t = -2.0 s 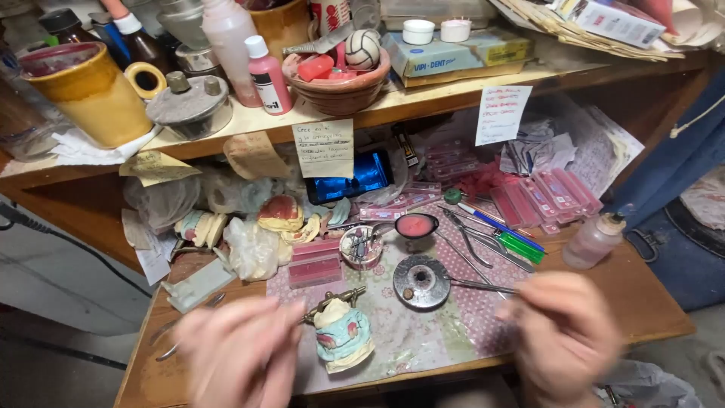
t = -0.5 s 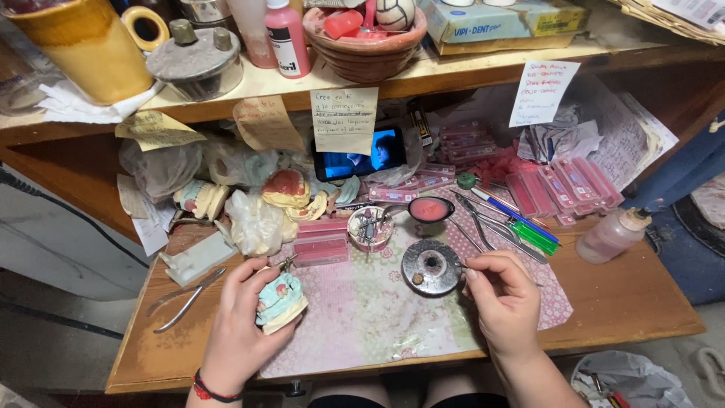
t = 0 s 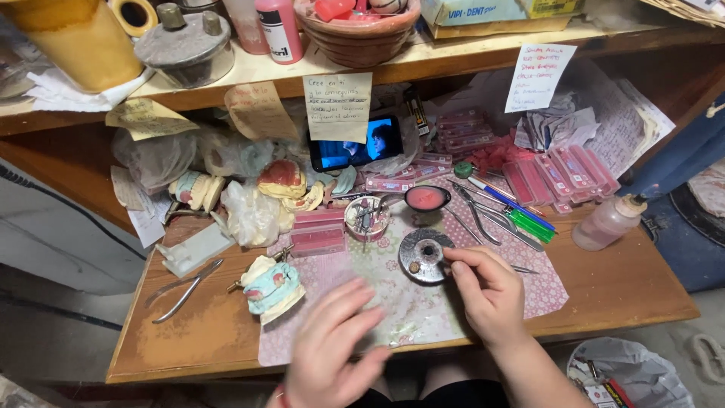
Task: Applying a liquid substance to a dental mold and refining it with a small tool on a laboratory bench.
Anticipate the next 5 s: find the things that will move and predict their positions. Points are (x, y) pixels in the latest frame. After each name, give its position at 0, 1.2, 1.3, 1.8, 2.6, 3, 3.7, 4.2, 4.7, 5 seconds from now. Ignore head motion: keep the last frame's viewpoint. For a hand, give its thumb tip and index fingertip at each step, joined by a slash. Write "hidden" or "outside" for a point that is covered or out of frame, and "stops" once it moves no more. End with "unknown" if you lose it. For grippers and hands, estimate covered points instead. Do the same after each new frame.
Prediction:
translucent plastic bottle with nozzle and pink liquid: (607, 223) (607, 223) (605, 218) (473, 276) (484, 274) (595, 243) (601, 244) stops
thin metal wax carving tool: (489, 265) (497, 263) (497, 263) (497, 263) (497, 263) (497, 263) (487, 271) (489, 257) (516, 268) (516, 268)
left hand: (384, 347)/(373, 306) (392, 351)/(385, 322) (387, 347)/(382, 330) (378, 341)/(378, 335) (380, 340)/(379, 337) (442, 361)/(441, 317) (435, 357)/(439, 295) (435, 347)/(429, 282) (419, 357)/(414, 320) (302, 330)/(232, 268)
right hand: (458, 262)/(447, 254) (588, 240)/(656, 210) (580, 236)/(629, 213) (468, 293)/(482, 255) (479, 290)/(494, 252) (578, 254)/(609, 226) (485, 276)/(483, 265) (500, 267)/(493, 252) (452, 275)/(460, 256) (452, 271)/(458, 254)

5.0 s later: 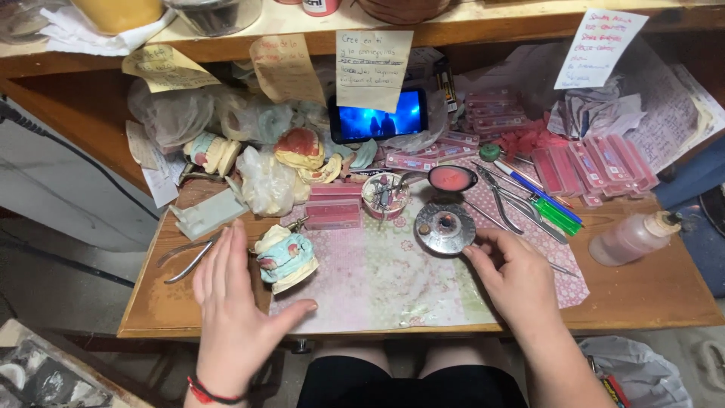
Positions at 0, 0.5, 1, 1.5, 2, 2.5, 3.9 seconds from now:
upper dental mold with pink wax on brass articulator arm: (285, 254) (291, 266) (383, 274) (385, 270) (382, 272) (383, 273) (358, 212)
lower blue dental mold on brass articulator base: (293, 273) (301, 292) (387, 299) (388, 297) (386, 299) (387, 299) (387, 311)
round metal alcohol burner: (444, 227) (444, 227) (444, 227) (444, 227) (444, 227) (441, 215) (443, 209)
left hand: (313, 299)/(245, 232) (307, 299)/(269, 247) (386, 306)/(380, 252) (393, 298)/(382, 248) (395, 307)/(382, 238) (390, 307)/(384, 239) (337, 197)/(362, 198)
right hand: (469, 254)/(476, 237) (465, 255)/(476, 232) (462, 256)/(477, 234) (463, 259)/(476, 239) (456, 261)/(471, 254) (446, 243)/(467, 258) (399, 340)/(404, 263)

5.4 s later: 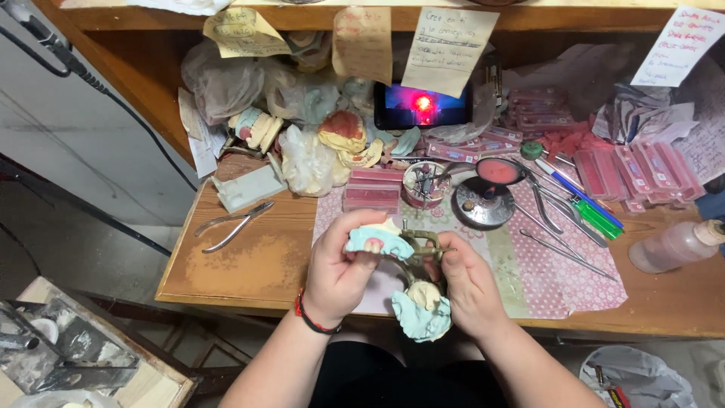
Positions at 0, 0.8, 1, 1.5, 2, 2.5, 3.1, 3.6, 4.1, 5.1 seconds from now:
upper dental mold with pink wax on brass articulator arm: (378, 239) (130, 235) (136, 252) (367, 233) (460, 239) (478, 244) (470, 244) (486, 272) (503, 270) (494, 248)
lower blue dental mold on brass articulator base: (421, 313) (341, 261) (298, 241) (296, 249) stops
left hand: (376, 245)/(381, 218) (137, 240)/(123, 218) (140, 252)/(146, 224) (368, 236)/(375, 218) (476, 278)/(464, 219) (484, 278)/(482, 234) (479, 291)/(473, 225) (482, 266)/(478, 245) (509, 264)/(512, 247) (492, 250)/(477, 239)
right hand: (447, 252)/(427, 263) (360, 204)/(349, 226) (321, 205)/(312, 206) (427, 262)/(420, 225) (494, 305)/(506, 282) (519, 311)/(526, 297) (513, 321)/(524, 301) (540, 277)/(482, 251) (547, 239)/(469, 243) (532, 263)/(489, 231)

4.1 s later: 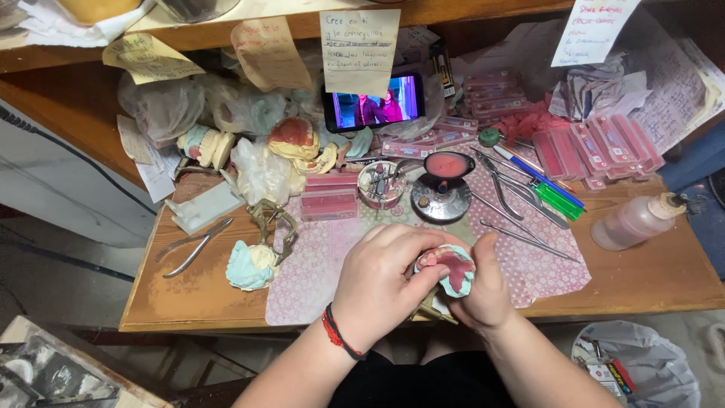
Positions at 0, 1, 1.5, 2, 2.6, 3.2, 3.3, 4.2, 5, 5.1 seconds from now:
upper dental mold with pink wax on brass articulator arm: (446, 270) (437, 248) (429, 253) (413, 244) (410, 244) (409, 243) (409, 243) (412, 240) (411, 233) (412, 233)
translucent plastic bottle with nozzle and pink liquid: (634, 223) (634, 223) (634, 223) (640, 222) (491, 276) (470, 277) (468, 276) (467, 270) (472, 276) (473, 276)
left hand: (444, 265)/(446, 248) (434, 250)/(421, 239) (433, 282)/(429, 232) (421, 270)/(414, 237) (416, 270)/(415, 229) (413, 268)/(408, 218) (413, 268)/(409, 218) (408, 265)/(408, 216) stops
right hand: (491, 232)/(418, 243) (472, 260)/(435, 230) (448, 273)/(436, 221) (620, 232)/(699, 211) (472, 295)/(506, 247) (446, 299)/(473, 255) (446, 300)/(472, 255) (446, 291)/(471, 248) (453, 297)/(477, 255) (453, 297)/(477, 255)

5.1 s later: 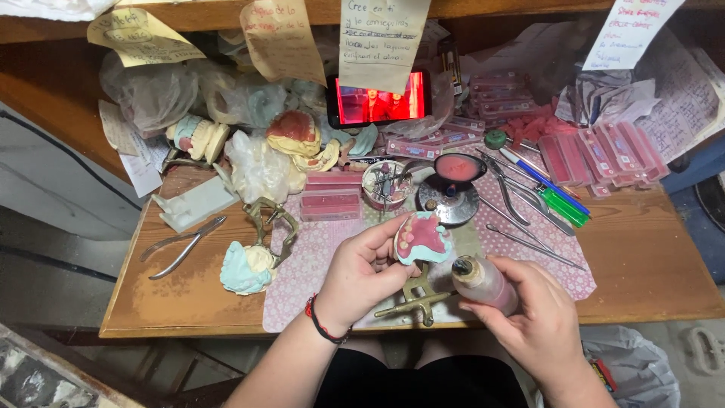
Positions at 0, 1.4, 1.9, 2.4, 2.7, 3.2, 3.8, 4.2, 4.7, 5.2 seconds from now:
upper dental mold with pink wax on brass articulator arm: (423, 238) (424, 238) (423, 239) (422, 242) (413, 245) (409, 246) (417, 255) (413, 259) stops
translucent plastic bottle with nozzle and pink liquid: (485, 284) (484, 282) (485, 271) (632, 245) (648, 239) stops
left hand: (414, 271)/(416, 216) (416, 270)/(416, 215) (411, 269)/(414, 216) (407, 272)/(414, 222) (407, 271)/(411, 226) (405, 276)/(400, 233) (421, 283)/(420, 247) (425, 280)/(421, 242) stops
right hand: (464, 306)/(491, 263) (465, 305)/(485, 260) (466, 295)/(490, 248) (599, 257)/(652, 233) (628, 244)/(662, 227) (611, 278)/(626, 274) (431, 279)/(427, 253) (430, 277)/(429, 253) (428, 273)/(432, 241) (428, 258)/(429, 257)

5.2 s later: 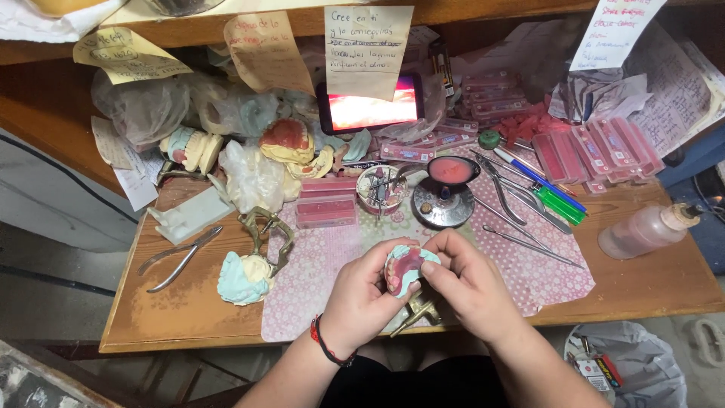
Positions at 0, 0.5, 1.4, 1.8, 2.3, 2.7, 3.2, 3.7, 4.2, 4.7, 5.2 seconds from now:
right hand: (424, 264)/(425, 262) (427, 267)/(428, 267) (425, 262)/(430, 269) (429, 261)/(423, 262) (415, 273)/(416, 257) (404, 266)/(411, 265) (404, 266)/(422, 269) (405, 268)/(407, 261) (400, 266)/(415, 265) (406, 270)/(406, 265) (408, 275)/(402, 273)

